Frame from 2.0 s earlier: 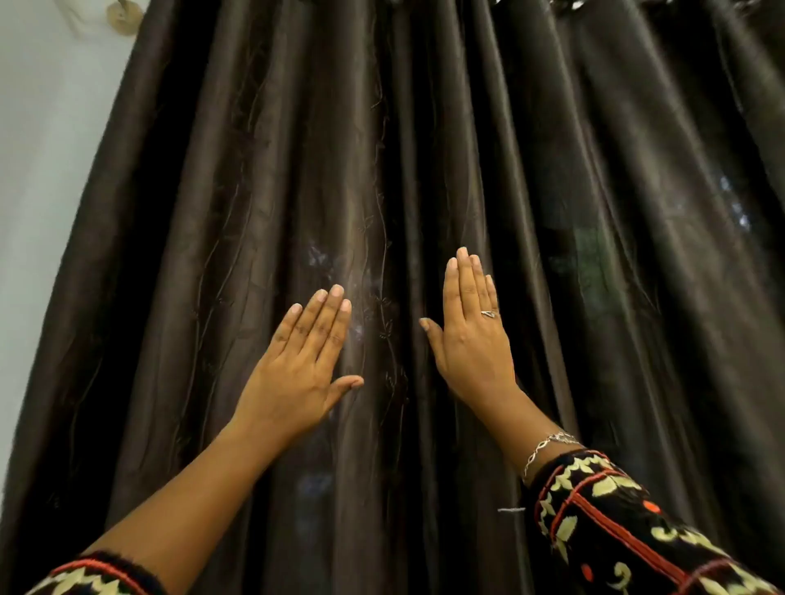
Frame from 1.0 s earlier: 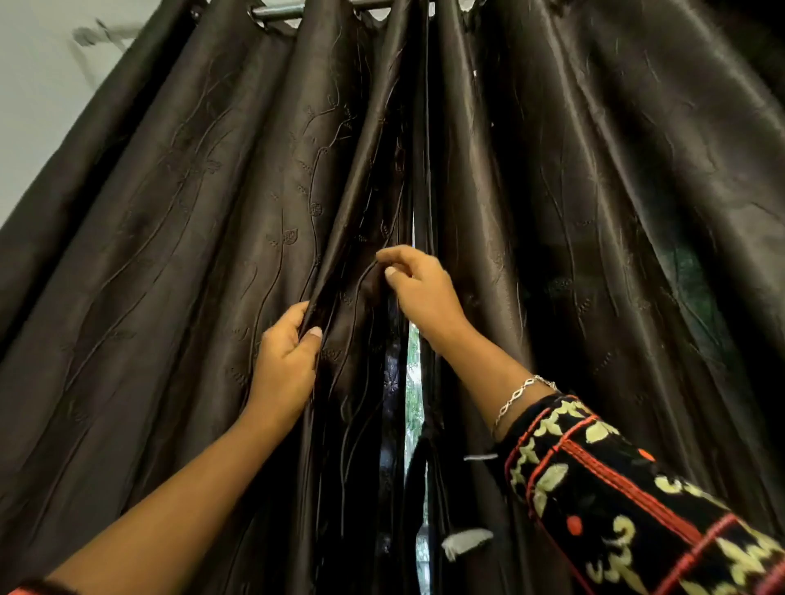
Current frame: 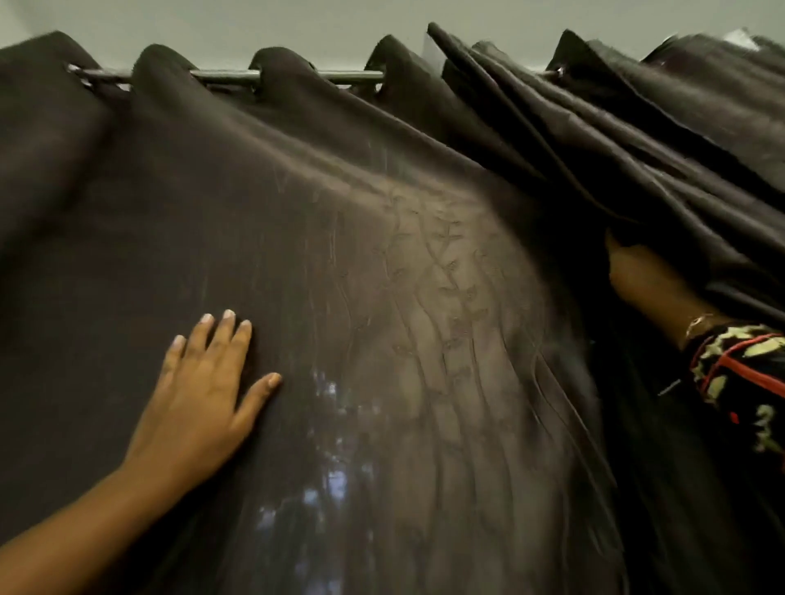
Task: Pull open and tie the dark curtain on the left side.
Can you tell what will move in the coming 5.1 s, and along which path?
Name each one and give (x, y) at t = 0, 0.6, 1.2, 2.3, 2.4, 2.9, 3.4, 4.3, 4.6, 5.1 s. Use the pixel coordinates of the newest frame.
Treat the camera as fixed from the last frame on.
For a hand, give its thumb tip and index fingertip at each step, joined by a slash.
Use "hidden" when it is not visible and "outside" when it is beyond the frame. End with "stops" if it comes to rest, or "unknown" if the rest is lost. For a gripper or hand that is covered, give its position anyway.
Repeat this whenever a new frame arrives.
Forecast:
dark brown curtain panel: (331, 343) (433, 335) (136, 342) outside outside outside outside outside outside outside
dark brown curtain panel: (687, 221) (731, 178) (592, 119) stops
left hand: (276, 367)/(243, 308) (354, 369)/(308, 302) outside outside outside outside outside outside outside outside
right hand: (611, 248)/(620, 265) (712, 244)/(705, 243) (485, 243)/(497, 201) outside outside outside outside outside outside outside

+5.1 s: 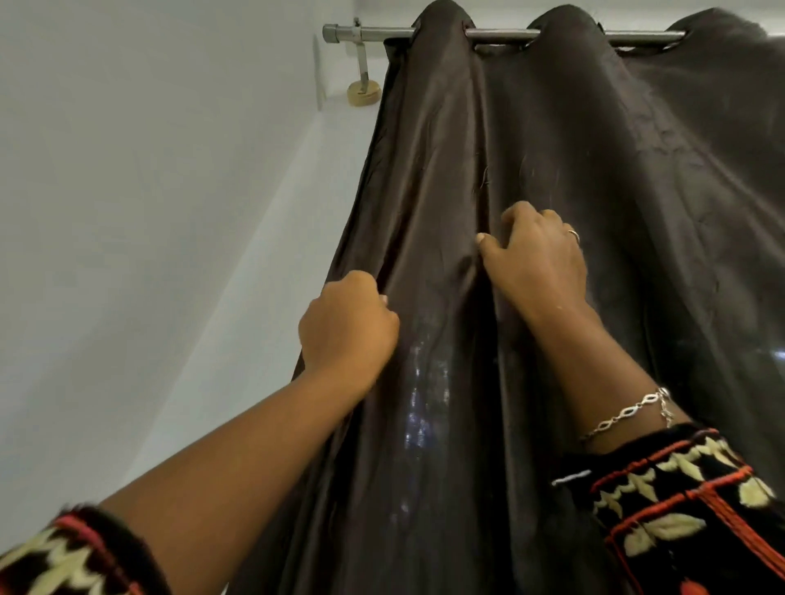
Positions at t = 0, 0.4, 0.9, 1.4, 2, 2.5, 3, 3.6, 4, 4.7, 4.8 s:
dark brown curtain panel: (515, 331) (487, 310) (442, 308) (486, 310) (480, 317) (487, 334) (537, 345) (497, 336) (515, 336) (472, 335) (480, 336)
left hand: (378, 292)/(363, 312) (242, 255)/(236, 265) (204, 255)/(202, 262) (298, 241)/(291, 274) (304, 266)/(300, 300) (317, 281)/(311, 317) (341, 296)/(333, 330) (314, 292)/(303, 324) (329, 307)/(322, 337) stops
right hand: (485, 225)/(512, 212) (489, 188)/(511, 180) (482, 188)/(501, 184) (513, 203)/(579, 198) (440, 206)/(444, 207) (467, 210)/(481, 228) (698, 203)/(769, 175) (707, 246)/outside (757, 255)/(779, 249) (501, 239)/(518, 251) (541, 224)/(562, 247)

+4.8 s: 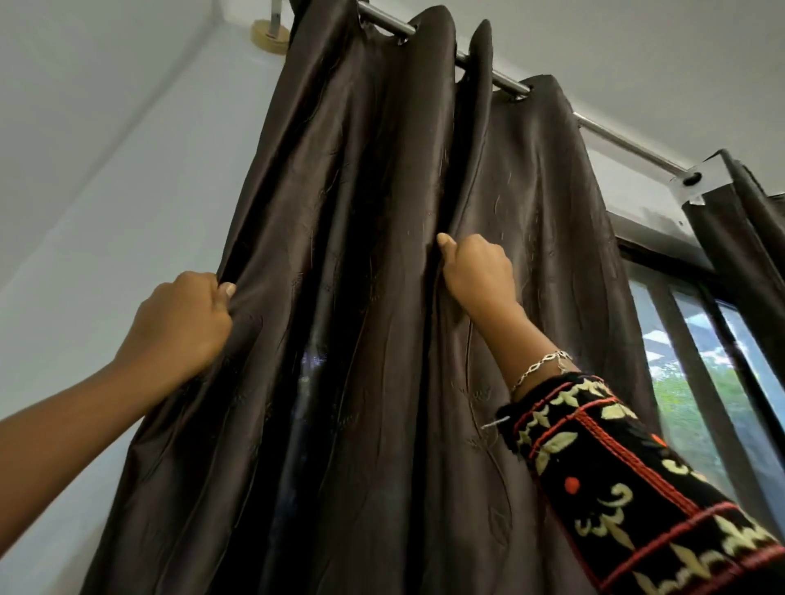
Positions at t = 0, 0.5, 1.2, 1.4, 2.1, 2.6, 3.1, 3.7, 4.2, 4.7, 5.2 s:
dark brown curtain panel: (392, 331) (415, 323) (358, 297) (333, 292) (30, 230) (102, 271) (101, 436) outside outside outside outside
left hand: (225, 280)/(213, 318) (228, 287)/(219, 321) (206, 277)/(197, 312) (207, 271)/(195, 306) outside outside outside unknown
right hand: (456, 233)/(467, 257) (617, 318)/(658, 326) (486, 292)/(477, 298) (413, 264)/(404, 269) (61, 101)/(70, 116) (152, 187)/(170, 212) (227, 352)/(270, 357) outside outside unknown

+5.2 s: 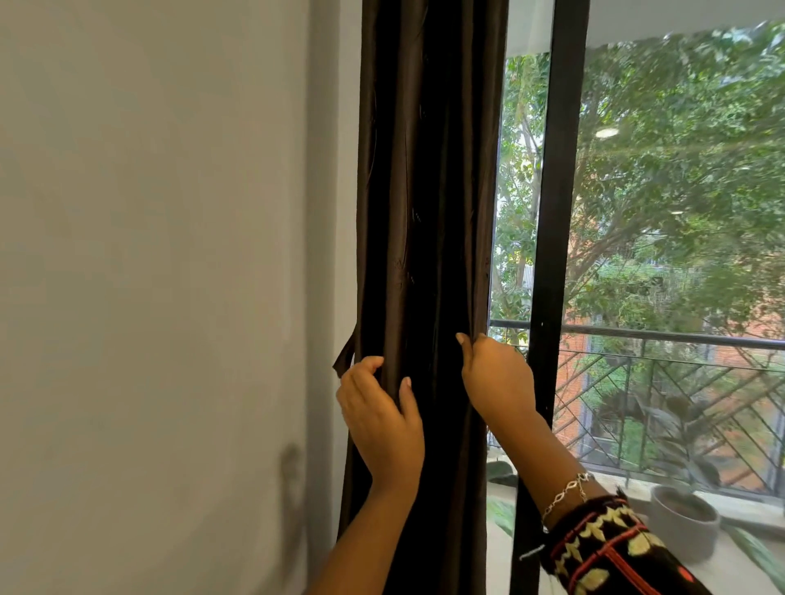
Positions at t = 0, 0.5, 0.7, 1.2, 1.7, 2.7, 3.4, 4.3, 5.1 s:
dark brown curtain panel: (423, 301) (421, 305) (415, 301) (413, 309) (418, 316) (436, 323) (441, 314) (418, 306) (409, 301)
dark brown fabric tie-back strap: (345, 355) (345, 355) (345, 355) (345, 355) (345, 355) (404, 344) (373, 356) (344, 363) (326, 359)
left hand: (406, 378)/(382, 361) (416, 411)/(422, 403) (429, 418)/(435, 411) (400, 409)/(394, 409) (367, 427)/(370, 422) (415, 349)/(386, 319) (379, 336)/(409, 322) (391, 349)/(392, 333) (379, 350)/(383, 332)
right hand: (458, 332)/(468, 358) (446, 340)/(460, 376) (418, 351)/(451, 390) (426, 368)/(445, 405) (421, 369)/(438, 399) (425, 385)/(436, 415) (429, 388)/(432, 400) (416, 361)/(416, 358) (415, 337)/(425, 315)

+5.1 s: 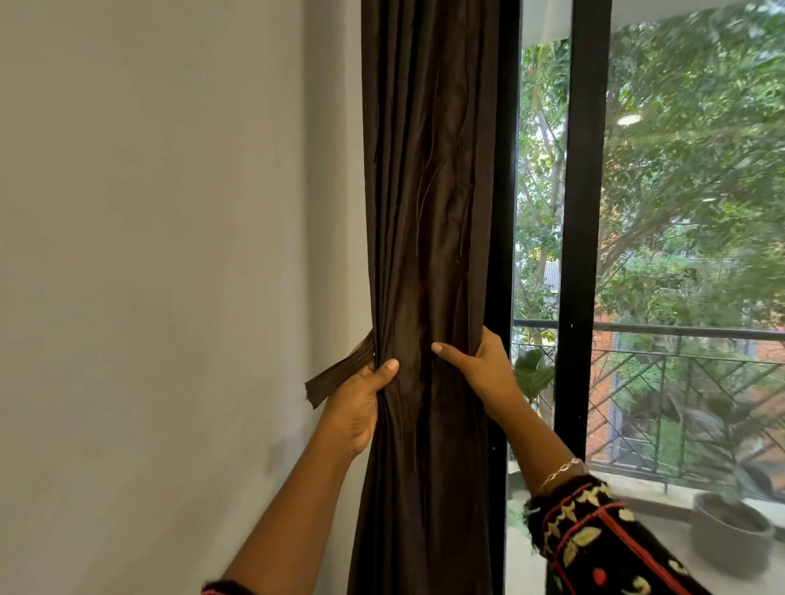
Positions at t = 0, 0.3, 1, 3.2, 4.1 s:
dark brown curtain panel: (427, 307) (419, 313) (404, 317) (430, 317) (411, 314)
dark brown fabric tie-back strap: (340, 372) (352, 378) (357, 372) (431, 369) (414, 349)
left hand: (396, 361)/(399, 342) (402, 358)/(412, 346) (415, 351)/(427, 352) (382, 385)/(386, 349) (414, 335)/(429, 328)
right hand: (434, 346)/(445, 321) (428, 368)/(441, 333) (431, 402)/(424, 392) (424, 342)/(407, 356) (441, 369)/(433, 358)

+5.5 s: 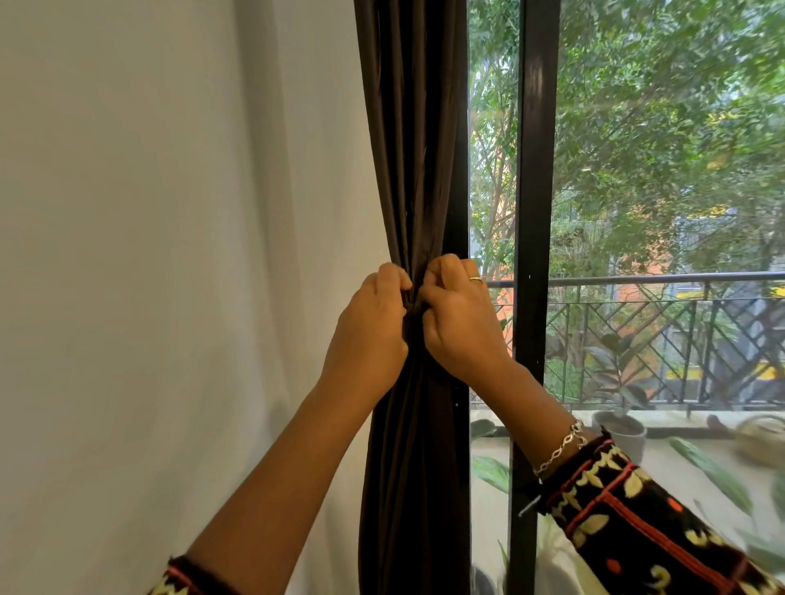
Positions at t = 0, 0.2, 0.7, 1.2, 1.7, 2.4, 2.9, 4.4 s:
dark brown curtain panel: (415, 264) (405, 269) (419, 274) (419, 274) (419, 274) (439, 23) outside outside
dark brown fabric tie-back strap: (415, 304) (417, 306) (412, 322) (423, 308) (427, 301) hidden hidden hidden
left hand: (400, 307)/(407, 285) (397, 313)/(402, 283) (391, 312)/(408, 302) (382, 293)/(390, 284) (396, 267)/(388, 249) (446, 22)/outside outside (605, 46)/outside
right hand: (433, 301)/(422, 305) (448, 304)/(428, 299) (426, 320)/(413, 322) (451, 316)/(454, 314) (467, 301)/(469, 295) outside outside outside

